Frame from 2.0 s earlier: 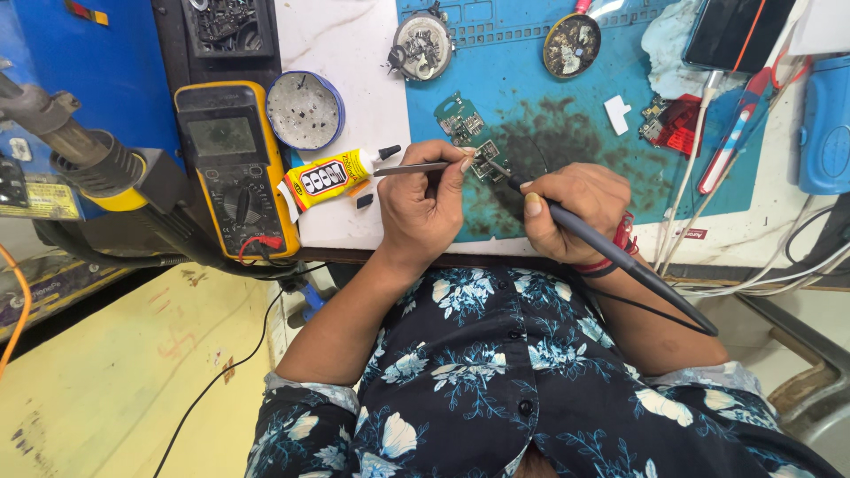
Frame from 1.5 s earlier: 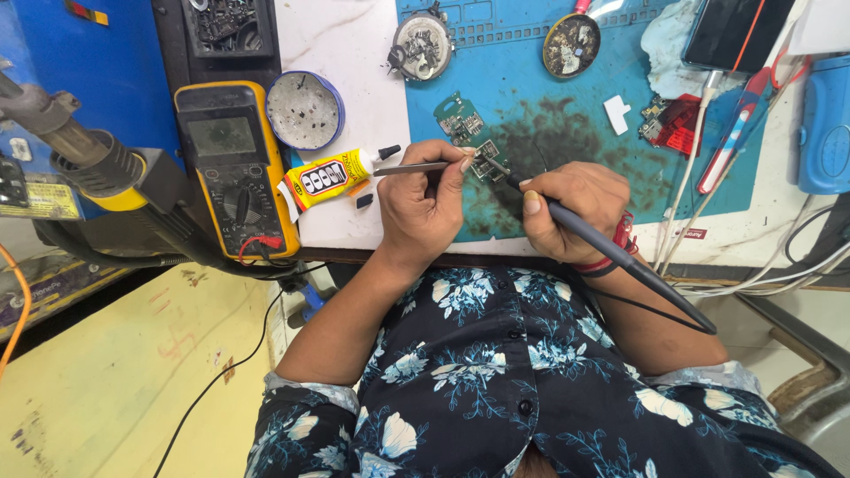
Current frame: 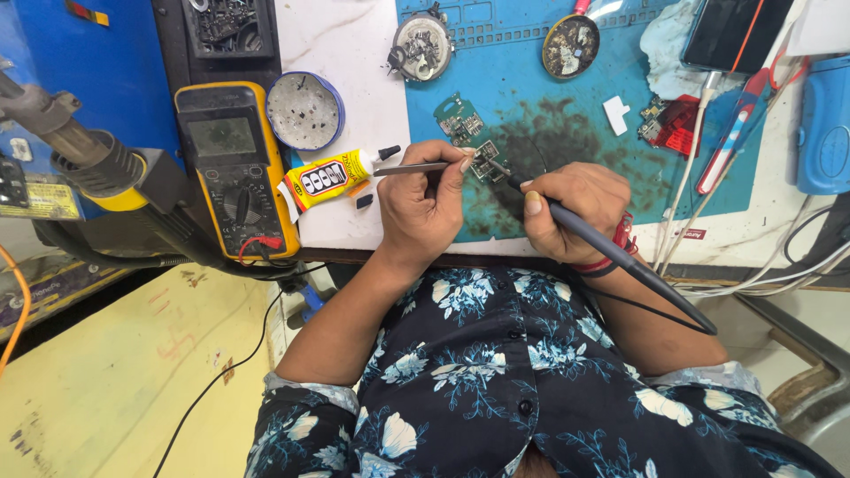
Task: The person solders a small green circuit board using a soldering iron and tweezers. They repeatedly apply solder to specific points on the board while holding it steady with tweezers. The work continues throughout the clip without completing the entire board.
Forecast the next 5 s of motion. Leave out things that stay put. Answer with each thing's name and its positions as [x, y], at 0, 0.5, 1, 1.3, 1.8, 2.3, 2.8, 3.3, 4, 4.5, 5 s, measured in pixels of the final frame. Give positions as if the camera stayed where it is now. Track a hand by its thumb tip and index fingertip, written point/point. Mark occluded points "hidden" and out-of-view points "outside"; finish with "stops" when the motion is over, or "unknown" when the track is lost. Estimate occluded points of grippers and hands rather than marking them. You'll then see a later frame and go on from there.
dark grey soldering iron: [584, 231] [584, 231] [583, 232] [583, 230] [585, 230] [585, 231] [586, 231] [588, 231] [518, 187] [510, 175] [515, 152]
metal tweezers: [420, 167] [419, 168] [418, 168] [418, 168] [418, 168] [418, 169] [418, 168] [418, 168] [393, 151] [391, 136] [379, 132]
left hand: [465, 158]/[458, 153] [463, 158]/[456, 152] [464, 158]/[457, 152] [465, 157]/[458, 152] [463, 158]/[456, 152] [464, 159]/[457, 153] [464, 157]/[457, 152] [466, 158]/[457, 154] [424, 140]/[408, 135] [413, 127]/[394, 115] [413, 118]/[397, 108]
right hand: [531, 189]/[535, 189] [529, 190]/[535, 189] [527, 191]/[533, 187] [528, 189]/[531, 188] [530, 189]/[534, 188] [530, 189]/[534, 188] [531, 189]/[536, 188] [533, 187]/[536, 183] [502, 172]/[496, 150] [507, 168]/[487, 148] [487, 142]/[493, 109]

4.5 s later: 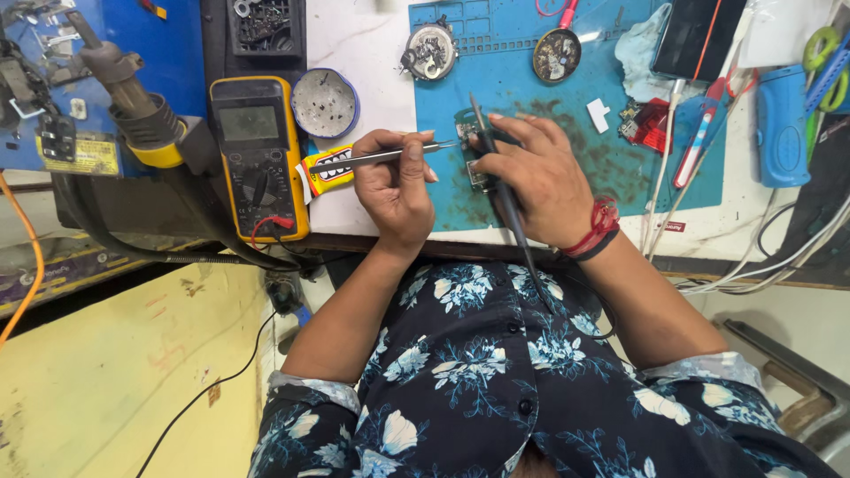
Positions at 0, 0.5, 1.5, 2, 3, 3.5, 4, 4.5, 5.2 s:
dark grey soldering iron: [505, 193] [509, 170] [577, 228] [577, 235] stops
metal tweezers: [394, 154] [384, 150] [416, 168] [416, 175] stops
small green circuit board: [474, 149] [475, 147] [493, 163] stops
left hand: [415, 146]/[398, 136] [416, 138]/[401, 129] [460, 160]/[450, 159] [461, 167]/[453, 164] [459, 168]/[451, 165] stops
right hand: [501, 187]/[483, 166] [483, 162]/[489, 131] [518, 194]/[527, 191] [517, 198]/[526, 194] stops

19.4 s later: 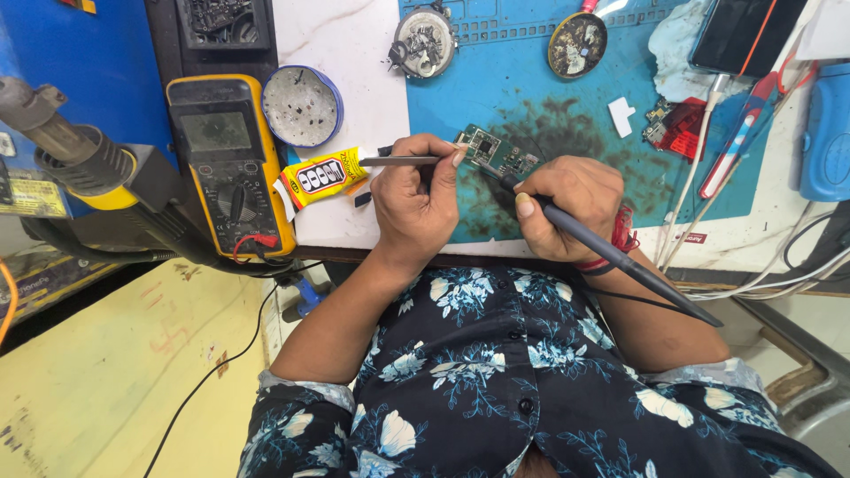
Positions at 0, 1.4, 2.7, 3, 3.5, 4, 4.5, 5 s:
dark grey soldering iron: [584, 234] [586, 234] [589, 231] [588, 231] [585, 230] [591, 227] [584, 130] [575, 74]
metal tweezers: [410, 161] [410, 161] [410, 161] [411, 161] [410, 162] [409, 156] [406, 119] [416, 165]
left hand: [457, 151]/[446, 146] [457, 153]/[445, 148] [458, 152]/[446, 146] [458, 153]/[446, 147] [458, 153]/[446, 149] [457, 147]/[446, 144] [449, 112]/[438, 106] [446, 151]/[441, 135]
right hand: [518, 193]/[532, 191] [522, 190]/[533, 189] [526, 185]/[537, 183] [524, 186]/[535, 185] [521, 187]/[532, 183] [530, 183]/[538, 179] [535, 88]/[547, 73] [523, 52]/[535, 51]

